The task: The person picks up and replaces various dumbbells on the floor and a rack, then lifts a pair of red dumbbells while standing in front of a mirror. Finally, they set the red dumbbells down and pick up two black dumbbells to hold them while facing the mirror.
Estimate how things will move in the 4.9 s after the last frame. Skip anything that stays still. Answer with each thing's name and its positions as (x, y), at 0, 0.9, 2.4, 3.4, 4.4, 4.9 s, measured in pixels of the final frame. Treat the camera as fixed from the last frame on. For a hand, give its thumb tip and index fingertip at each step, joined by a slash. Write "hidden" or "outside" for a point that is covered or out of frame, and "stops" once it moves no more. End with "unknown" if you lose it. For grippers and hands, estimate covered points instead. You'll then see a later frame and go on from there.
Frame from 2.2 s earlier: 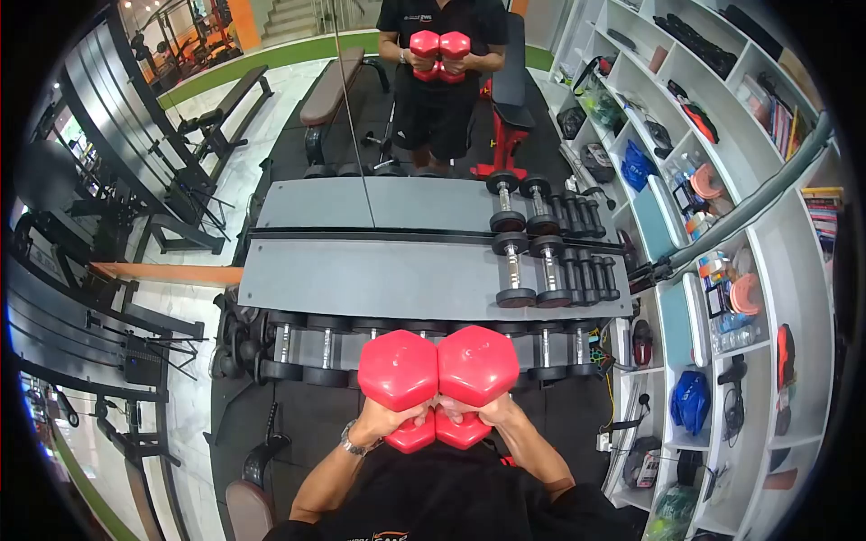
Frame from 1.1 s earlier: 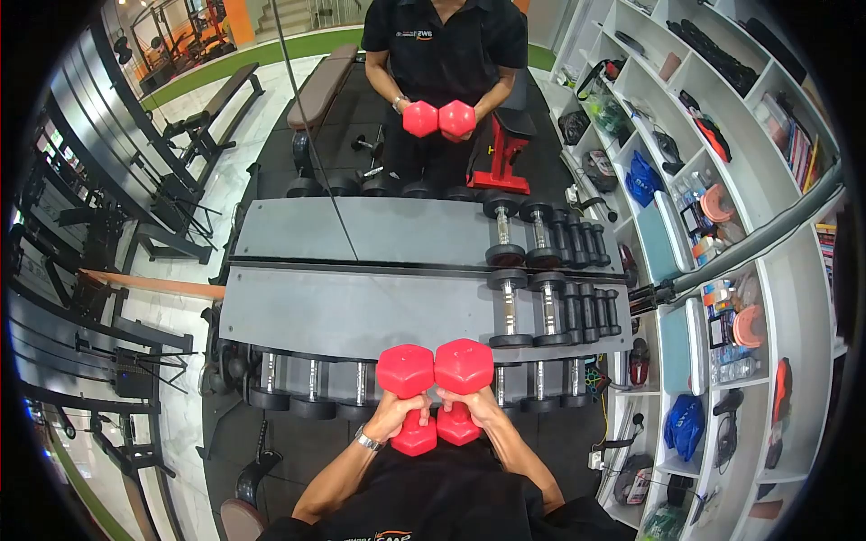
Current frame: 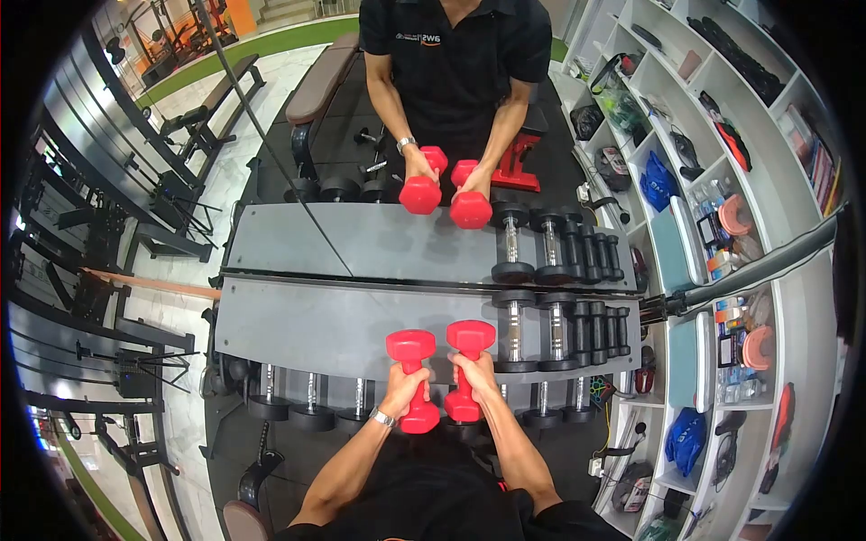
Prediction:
red hex dumbbell: (414, 381) (412, 372) (434, 334) stops
red hex dumbbell: (467, 372) (472, 336) stops
left hand: (429, 372)/(427, 373) (426, 362)/(423, 363) (446, 322)/(441, 327) (443, 318)/(432, 322) (412, 402)/(396, 386) (311, 494)/(313, 479)
right hand: (451, 356)/(456, 358) (460, 323)/(463, 325) (462, 320)/(464, 324) (457, 319)/(464, 323) (432, 404)/(436, 372) (337, 506)/(318, 478)

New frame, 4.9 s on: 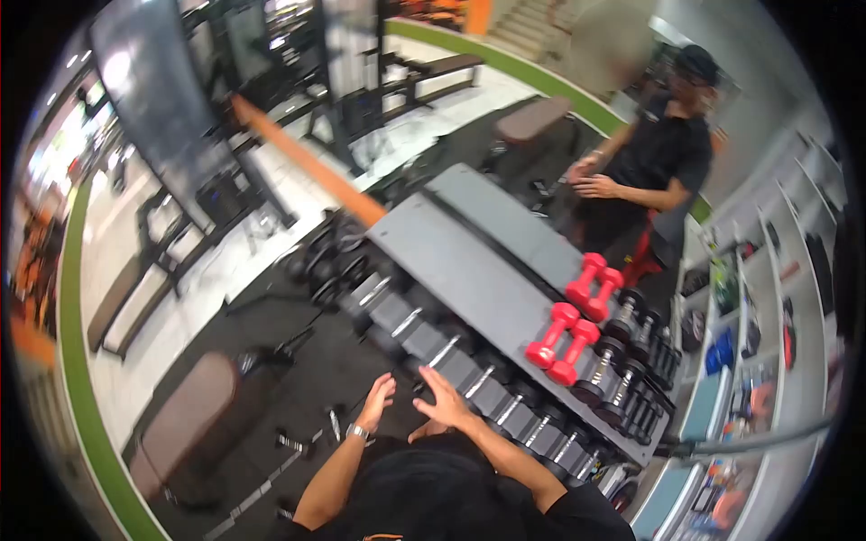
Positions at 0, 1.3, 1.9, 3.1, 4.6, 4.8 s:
left hand: (389, 382)/(391, 376) (263, 503)/(265, 494) (280, 508)/(280, 501) (255, 462)/(258, 459) (282, 445)/(275, 453) (283, 438)/(278, 448)
right hand: (417, 403)/(424, 369) (265, 481)/(242, 455) (276, 478)/(259, 452) (248, 443)/(251, 426) (310, 418)/(326, 418) (317, 414)/(334, 416)

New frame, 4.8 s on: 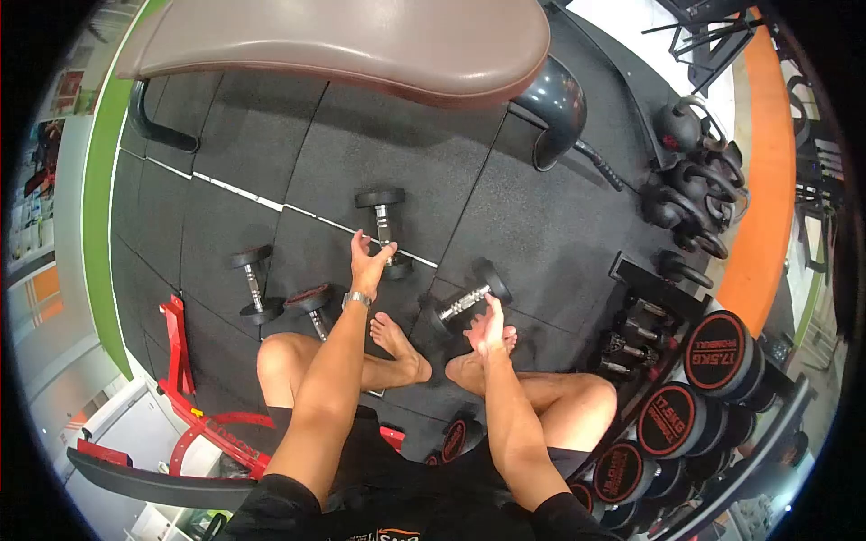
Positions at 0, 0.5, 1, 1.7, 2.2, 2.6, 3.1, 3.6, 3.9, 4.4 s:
black 5 kg dumbbell with chrome handle: (383, 231) (388, 233) (389, 232) (388, 232) (389, 232) (398, 248) (423, 379) outside hidden hidden
black 5 kg dumbbell with chrome handle: (465, 302) (463, 296) (459, 292) (461, 294) (467, 305) (490, 331) (518, 424) outside hidden hidden
left hand: (395, 245)/(360, 229) (408, 223)/(385, 214) (406, 216)/(402, 215) (407, 213)/(394, 224) (404, 220)/(396, 226) (412, 239)/(405, 246) (453, 369)/(440, 372) outside unknown
right hand: (489, 295)/(487, 302) (473, 271)/(468, 272) (470, 265)/(461, 265) (475, 270)/(460, 270) (473, 282)/(474, 301) (499, 308)/(499, 326) (527, 398)/(534, 418) outside unknown

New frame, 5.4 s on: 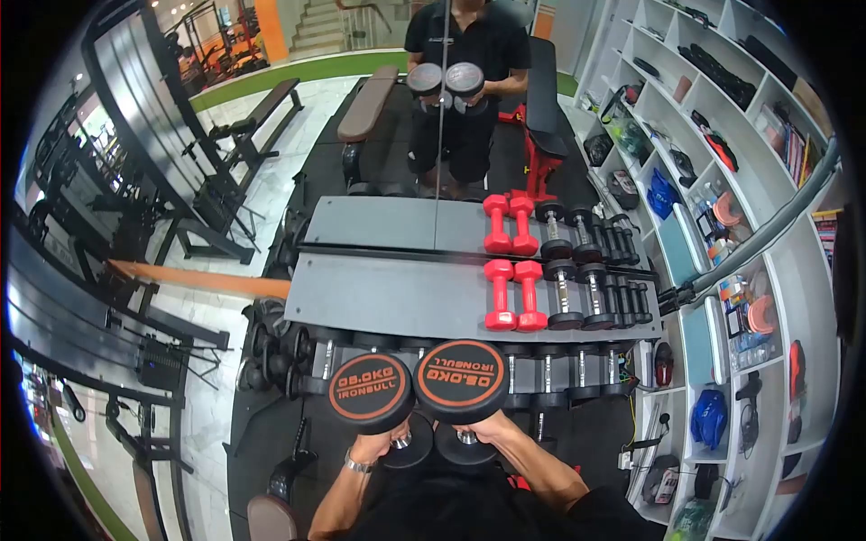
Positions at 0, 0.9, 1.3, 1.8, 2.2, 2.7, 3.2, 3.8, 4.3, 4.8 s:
black 5 kg dumbbell with chrome handle: (391, 422) (375, 333) (371, 313) (358, 314) (358, 307) (386, 294) (414, 278) (420, 283) stops
black 5 kg dumbbell with chrome handle: (464, 417) (441, 338) (447, 311) (456, 296) (461, 293) stops
left hand: (404, 411)/(406, 416) (393, 330)/(390, 335) (390, 312)/(380, 317) (375, 313)/(367, 321) (375, 309)/(366, 314) (399, 295)/(393, 298) (426, 279)/(421, 281) (431, 283)/(429, 286) (424, 282)/(426, 288) (423, 283)/(425, 290)
right hand: (442, 407)/(443, 402) (425, 319)/(430, 325) (430, 294)/(442, 300) (443, 281)/(451, 285) (449, 281)/(456, 283) (452, 280)/(457, 283) (454, 280)/(457, 283) (455, 281)/(456, 288) stops

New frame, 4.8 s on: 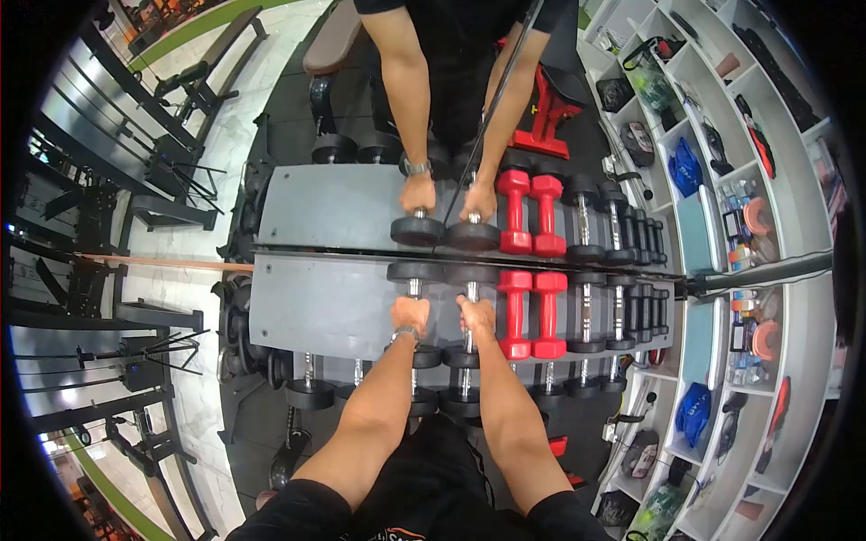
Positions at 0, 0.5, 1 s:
left hand: (418, 306)/(421, 313) (432, 309)/(407, 305) (392, 378)/(372, 354)
right hand: (458, 299)/(466, 307) (469, 383)/(487, 355) (443, 433)/(456, 395)

